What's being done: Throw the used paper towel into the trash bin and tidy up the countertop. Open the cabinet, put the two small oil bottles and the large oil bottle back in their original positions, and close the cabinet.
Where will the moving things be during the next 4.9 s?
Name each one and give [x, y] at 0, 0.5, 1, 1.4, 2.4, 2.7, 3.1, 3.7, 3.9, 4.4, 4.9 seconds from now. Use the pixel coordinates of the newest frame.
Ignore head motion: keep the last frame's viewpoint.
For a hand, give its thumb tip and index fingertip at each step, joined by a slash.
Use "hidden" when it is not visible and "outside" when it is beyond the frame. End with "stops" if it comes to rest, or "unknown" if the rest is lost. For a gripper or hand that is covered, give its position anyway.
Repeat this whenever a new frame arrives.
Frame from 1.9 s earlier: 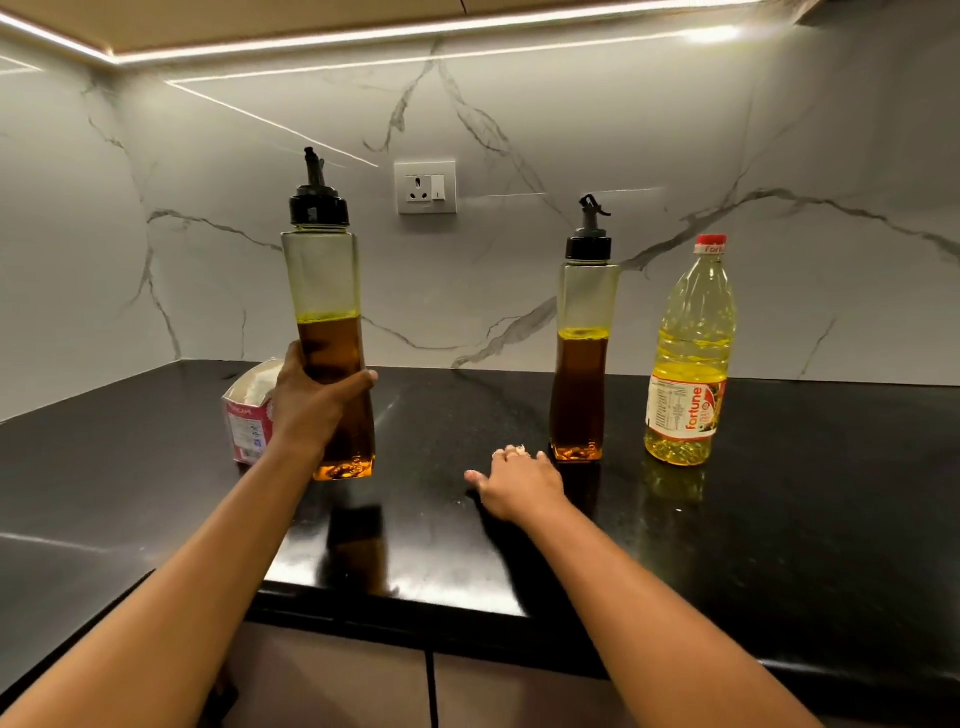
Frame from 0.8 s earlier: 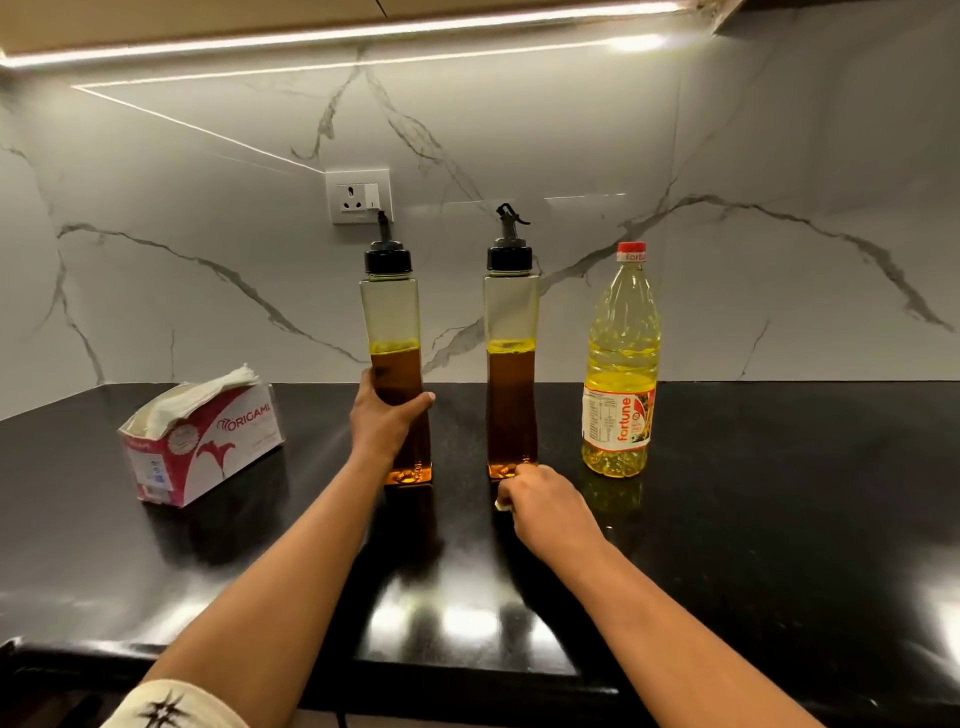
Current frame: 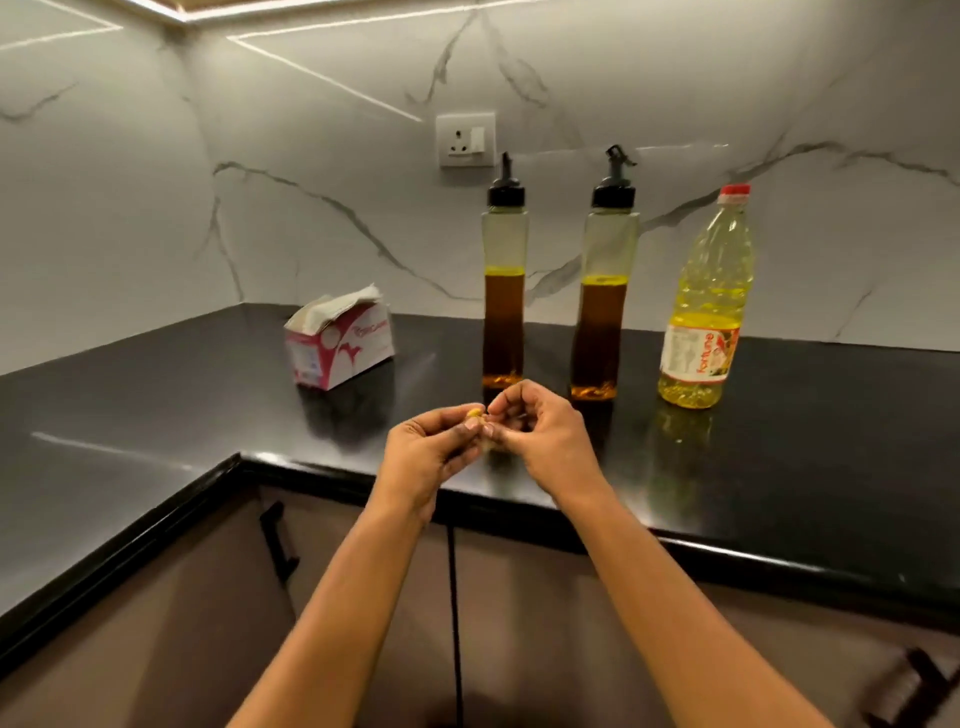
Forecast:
crumpled used paper towel: [480, 417] [336, 718] hidden hidden hidden hidden hidden hidden hidden hidden hidden
left hand: [476, 426]/[484, 413] [330, 727]/[325, 719] outside [308, 695]/[314, 674] [627, 431]/[611, 411] [628, 435]/[614, 408] [634, 420]/[613, 410] outside outside outside outside
right hand: [477, 431]/[490, 419] [350, 718]/[339, 718] outside [346, 672]/[335, 679] [657, 435]/[669, 428] [651, 444]/[670, 417] [657, 435]/[673, 439] outside outside outside outside

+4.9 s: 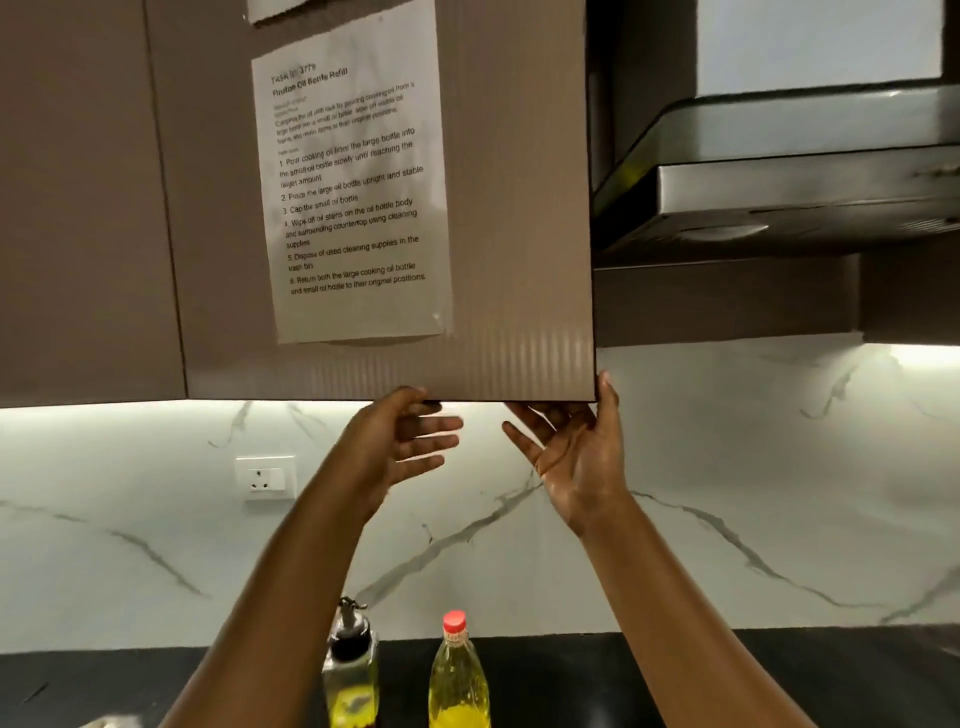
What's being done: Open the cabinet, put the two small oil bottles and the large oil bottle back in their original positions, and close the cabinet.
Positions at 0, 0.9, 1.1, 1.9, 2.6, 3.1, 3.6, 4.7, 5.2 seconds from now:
square oil dispenser bottle with black spout: [262, 704] [262, 704] [262, 704] [262, 704] [262, 704] [260, 721] outside [276, 234] [299, 241]
brown cabinet door with instruction sheet: [382, 173] outside outside outside outside stops
left hand: [423, 393]/[448, 409] outside outside outside outside outside/[250, 688] outside/[236, 704] [250, 232]/[255, 215] [280, 254]/[277, 233]
right hand: [600, 381]/[548, 370] outside unknown

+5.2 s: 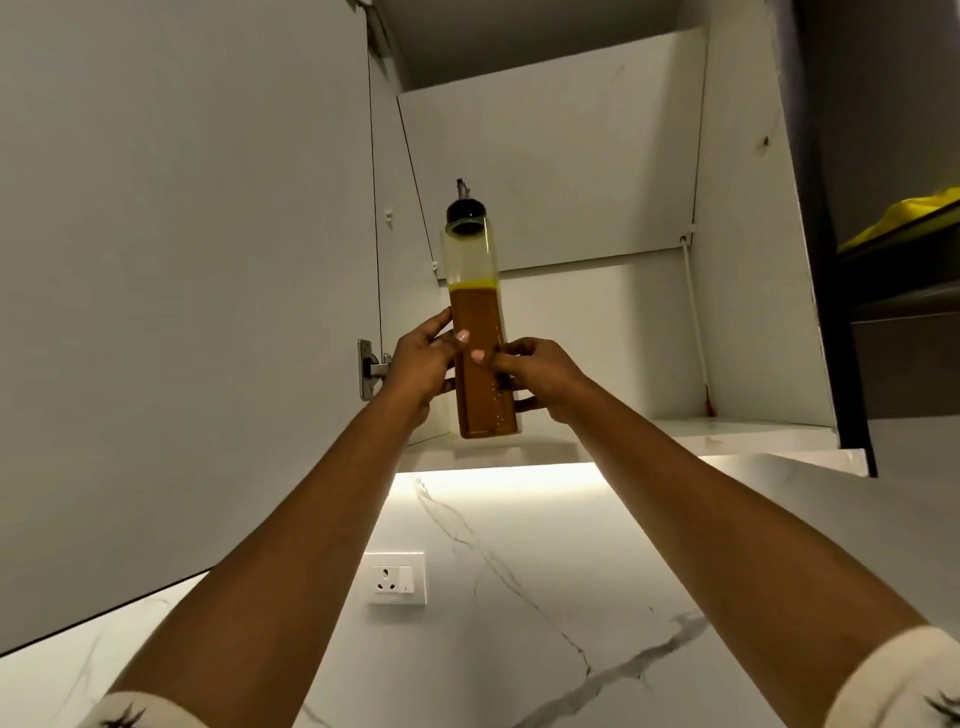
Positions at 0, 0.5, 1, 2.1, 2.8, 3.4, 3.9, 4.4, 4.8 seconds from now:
square oil dispenser bottle with black spout: [477, 315] [477, 327] [458, 334] [437, 339] stops
square oil dispenser bottle with black spout: outside outside outside outside outside outside [546, 374] [536, 304] [535, 315]
left hand: [463, 330]/[453, 307] [458, 373]/[455, 349] [439, 398]/[449, 396] [467, 565]/[472, 534] outside outside [527, 434]/[527, 398] [527, 340]/[514, 318] [527, 382]/[510, 345]
right hand: [472, 347]/[496, 351] [481, 390]/[497, 366] [498, 408]/[476, 388] [545, 570]/[532, 551] outside outside [554, 501]/[571, 431] [534, 363]/[557, 342] [545, 394]/[560, 365]

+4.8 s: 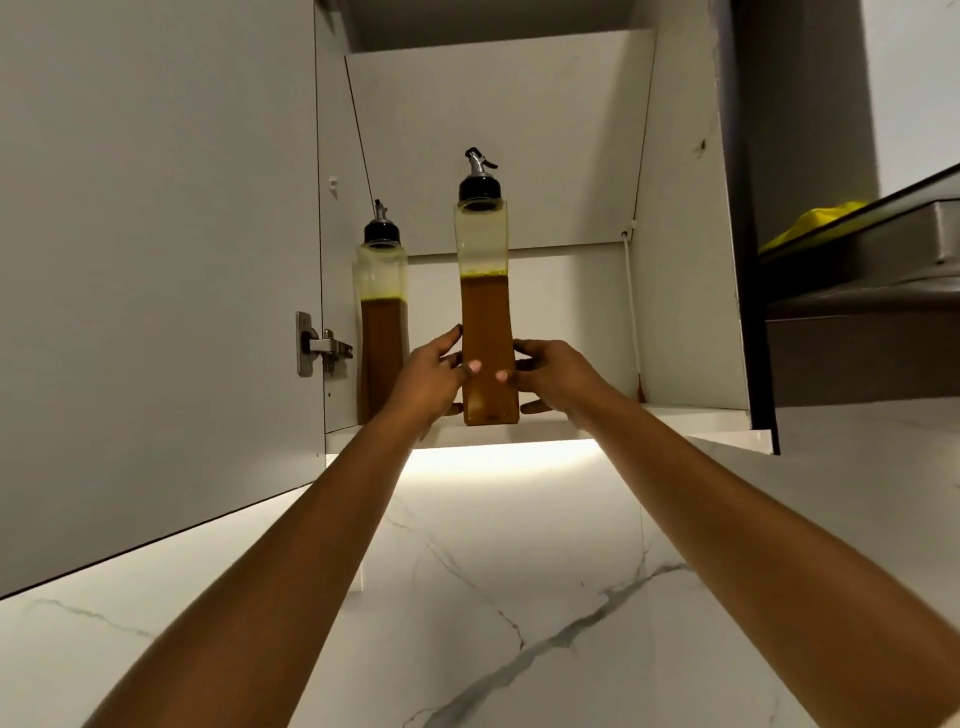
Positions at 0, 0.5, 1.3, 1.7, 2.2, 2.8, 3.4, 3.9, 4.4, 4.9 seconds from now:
large oil bottle with red cap: outside outside outside outside outside [641, 727] [616, 247] [577, 308] [569, 314] [646, 302]
left hand: [475, 362]/[458, 325] [472, 381]/[458, 349] [486, 406]/[472, 373] outside outside outside [603, 325]/[585, 306] [572, 355]/[553, 343] [570, 369]/[531, 354] [540, 452]/[541, 423]
right hand: [492, 375]/[507, 347] [493, 397]/[504, 382] [515, 408]/[521, 382] outside outside outside [622, 316]/[630, 297] [573, 363]/[589, 346] [572, 378]/[589, 356] [619, 437]/[618, 409]

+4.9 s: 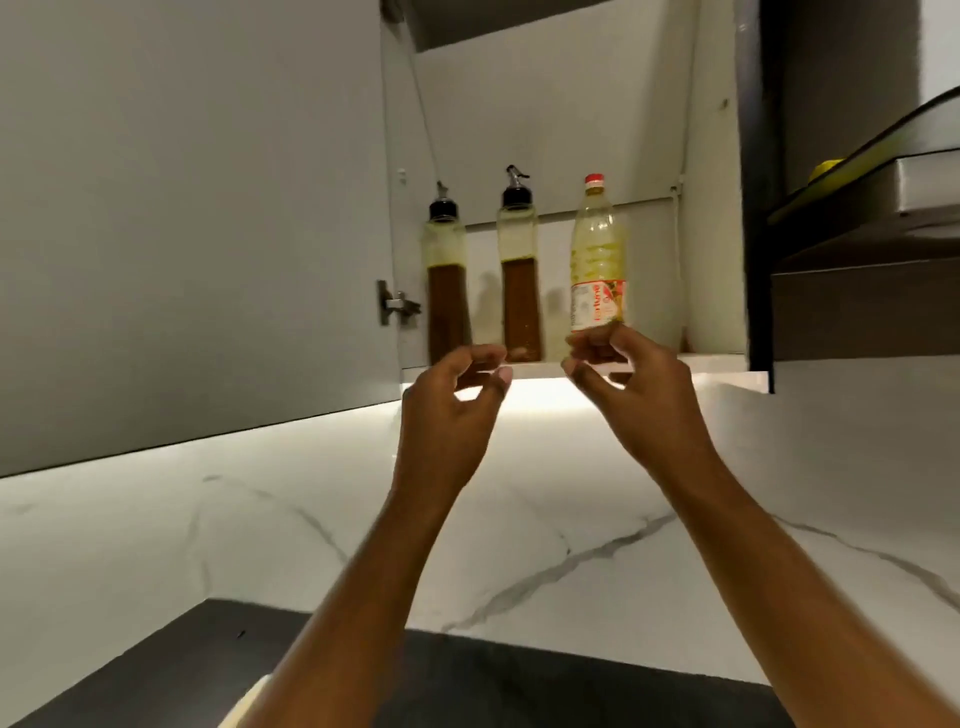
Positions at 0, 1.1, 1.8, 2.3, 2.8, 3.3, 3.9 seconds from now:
brown cabinet door with instruction sheet: [195, 210] [138, 51] [509, 66] [572, 122] [553, 163] [547, 186] [547, 195]
left hand: [507, 367]/[509, 349] outside [665, 466]/[621, 354] [662, 417]/[647, 354] [602, 408]/[578, 362] [601, 404]/[570, 357] [587, 428]/[566, 377]
right hand: [564, 360]/[569, 343] outside [664, 228]/[679, 74] [742, 339]/[775, 255] [658, 380]/[709, 311] [638, 370]/[695, 321] [638, 383]/[688, 335]

